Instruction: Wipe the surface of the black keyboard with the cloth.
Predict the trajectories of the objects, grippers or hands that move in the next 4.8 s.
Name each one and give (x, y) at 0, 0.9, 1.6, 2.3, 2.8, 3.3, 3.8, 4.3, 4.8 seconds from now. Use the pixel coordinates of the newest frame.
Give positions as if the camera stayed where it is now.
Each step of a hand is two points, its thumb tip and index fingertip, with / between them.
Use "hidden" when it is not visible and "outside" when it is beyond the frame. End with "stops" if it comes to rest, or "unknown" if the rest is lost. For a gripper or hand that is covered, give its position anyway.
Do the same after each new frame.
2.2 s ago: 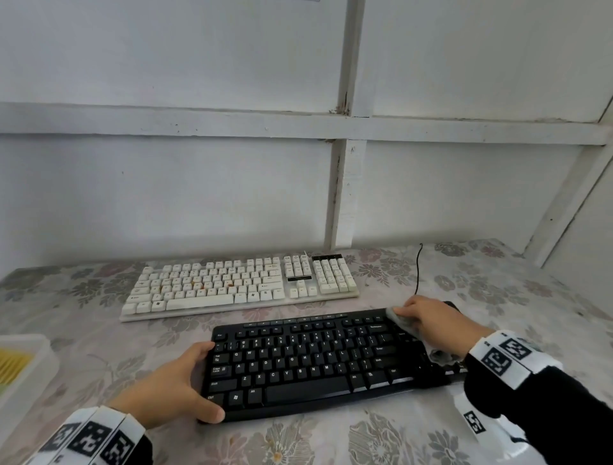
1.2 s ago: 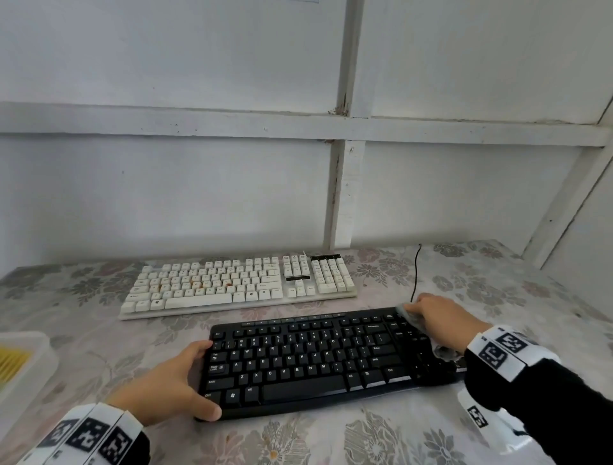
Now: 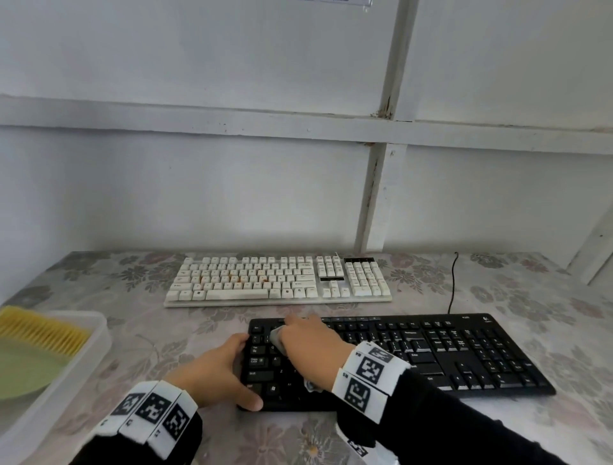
small grey cloth: (280, 341) (256, 352) (375, 343) (330, 340) (404, 341) (423, 345) (449, 335) (454, 347) (498, 340)
left hand: (258, 405)/(258, 334) (258, 412)/(257, 341) (259, 414)/(265, 346) (258, 411)/(266, 342) (261, 410)/(260, 335) (262, 416)/(264, 337) (260, 410)/(258, 335) (263, 425)/(260, 338) (261, 410)/(259, 335)
right hand: (299, 345)/(288, 349) (258, 341)/(263, 347) (368, 326)/(372, 334) (345, 351)/(343, 350) (413, 332)/(415, 342) (427, 341)/(429, 350) (443, 322)/(450, 339) (453, 341)/(453, 341) (493, 325)/(488, 336)

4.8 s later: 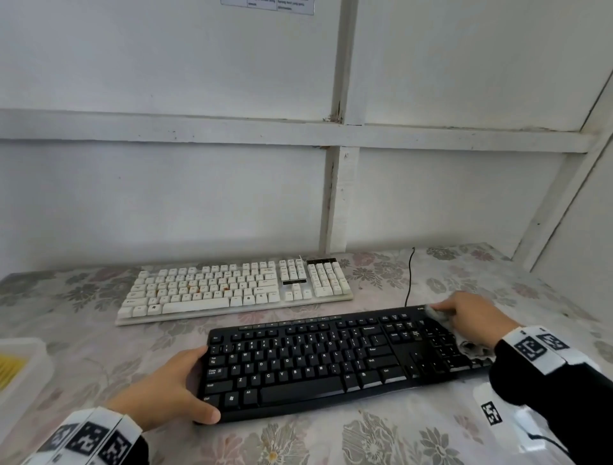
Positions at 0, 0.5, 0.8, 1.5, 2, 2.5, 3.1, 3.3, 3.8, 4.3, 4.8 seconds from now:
small grey cloth: (448, 327) (409, 335) (459, 330) (263, 356) (211, 362) (301, 353) (226, 367) (274, 357) (218, 367) (292, 355) (317, 354)
left hand: (219, 422)/(218, 346) (218, 435)/(220, 346) (221, 437)/(219, 347) (220, 413)/(220, 345) (218, 407)/(219, 357) (219, 422)/(224, 350) (213, 417)/(222, 361) (218, 414)/(221, 351) (215, 413)/(223, 360) (218, 417)/(223, 355) (218, 424)/(223, 350)
right hand: (443, 314)/(440, 325) (404, 328)/(402, 333) (446, 314)/(448, 324) (271, 343)/(263, 349) (226, 362)/(222, 363) (325, 351)/(314, 361) (247, 362)/(239, 373) (308, 367)/(287, 368) (231, 359)/(231, 372) (331, 360)/(309, 366) (349, 356)/(327, 364)

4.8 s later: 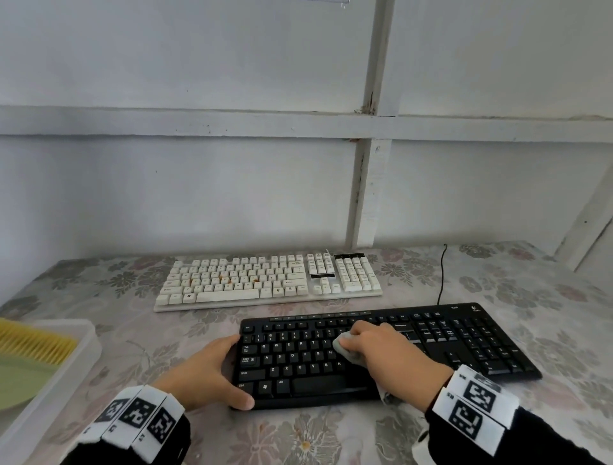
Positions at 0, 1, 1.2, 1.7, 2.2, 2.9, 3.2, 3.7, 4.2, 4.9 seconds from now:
small grey cloth: (348, 349) (334, 349) (380, 344) (329, 347) (384, 349) (438, 341) (474, 339) (429, 344) (493, 337) (486, 338)
left hand: (253, 411)/(256, 340) (253, 407)/(254, 337) (253, 407)/(249, 336) (253, 405)/(253, 337) (255, 418)/(253, 336) (256, 421)/(257, 339) (254, 422)/(255, 337) (256, 413)/(253, 339) (256, 421)/(255, 337) (253, 423)/(255, 339)
right hand: (381, 353)/(358, 359) (368, 354)/(352, 359) (397, 351)/(384, 345) (343, 348)/(344, 355) (400, 351)/(394, 351) (445, 337)/(431, 336) (475, 328)/(463, 333) (435, 337)/(431, 343) (481, 324)/(492, 331) (489, 329)/(485, 333)

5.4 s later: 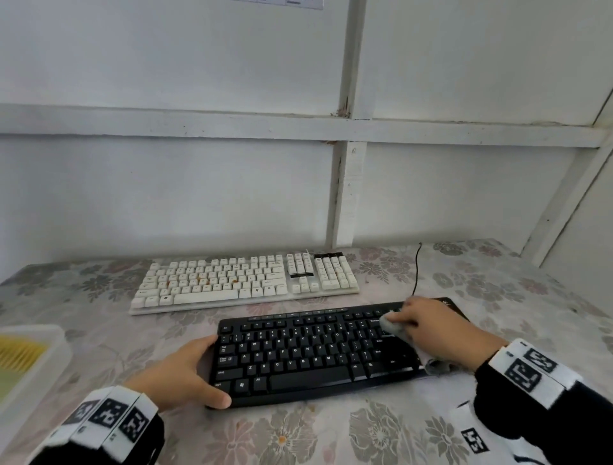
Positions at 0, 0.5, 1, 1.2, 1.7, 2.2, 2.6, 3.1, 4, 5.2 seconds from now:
small grey cloth: (396, 329) (222, 366) (294, 356) (321, 354) (230, 364) (297, 347) (230, 365) (322, 349) (374, 339) (346, 355)
left hand: (228, 411)/(231, 337) (225, 403)/(233, 348) (227, 408)/(233, 341) (227, 405)/(232, 341) (225, 402)/(236, 349) (227, 406)/(233, 342) (227, 409)/(238, 347) (228, 407)/(227, 335) stops
right hand: (394, 321)/(394, 329) (239, 360)/(235, 368) (333, 361)/(312, 367) (341, 347)/(337, 353) (250, 361)/(242, 369) (304, 342)/(310, 350) (253, 364)/(243, 383) (341, 346)/(339, 353) (381, 333)/(380, 345) (358, 352)/(351, 354)

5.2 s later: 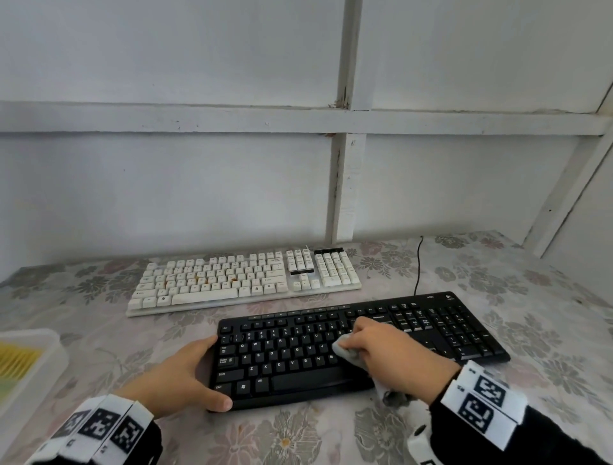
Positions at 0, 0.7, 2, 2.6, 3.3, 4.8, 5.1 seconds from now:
small grey cloth: (349, 353) (452, 335) (466, 332) (498, 326) (210, 378) (295, 366) (233, 368)
left hand: (232, 415)/(227, 333) (230, 414)/(226, 335) (231, 414)/(227, 333) (231, 415)/(228, 335) (222, 412)/(240, 354) (227, 417)/(232, 340) (224, 407)/(233, 347)
right hand: (362, 350)/(355, 352) (453, 327)/(435, 332) (455, 323)/(457, 334) (495, 317)/(471, 321) (226, 387)/(217, 377) (328, 364)/(316, 374) (259, 365)/(249, 383)

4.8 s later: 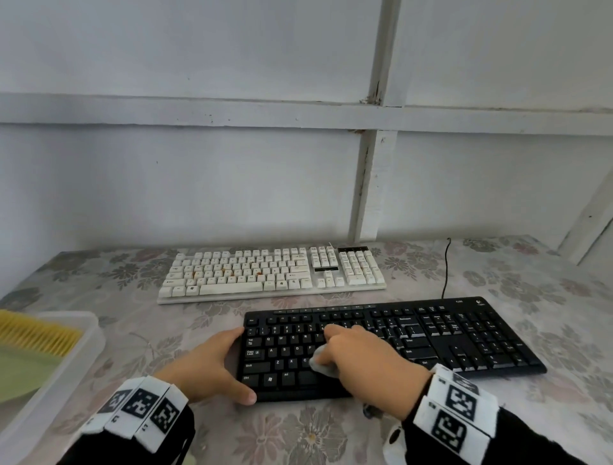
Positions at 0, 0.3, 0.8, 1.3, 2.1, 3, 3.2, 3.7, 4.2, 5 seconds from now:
small grey cloth: (322, 362) (262, 360) (322, 363) (323, 364) (369, 348) (385, 348) (343, 363) (453, 353) (454, 348) (467, 351)
right hand: (355, 363)/(343, 372) (287, 359)/(277, 376) (361, 369)/(341, 378) (343, 363)/(339, 375) (370, 342)/(385, 346) (398, 348)/(404, 361) (368, 367)/(362, 371) (475, 358)/(478, 352) (463, 343)/(457, 348) (470, 342)/(465, 350)

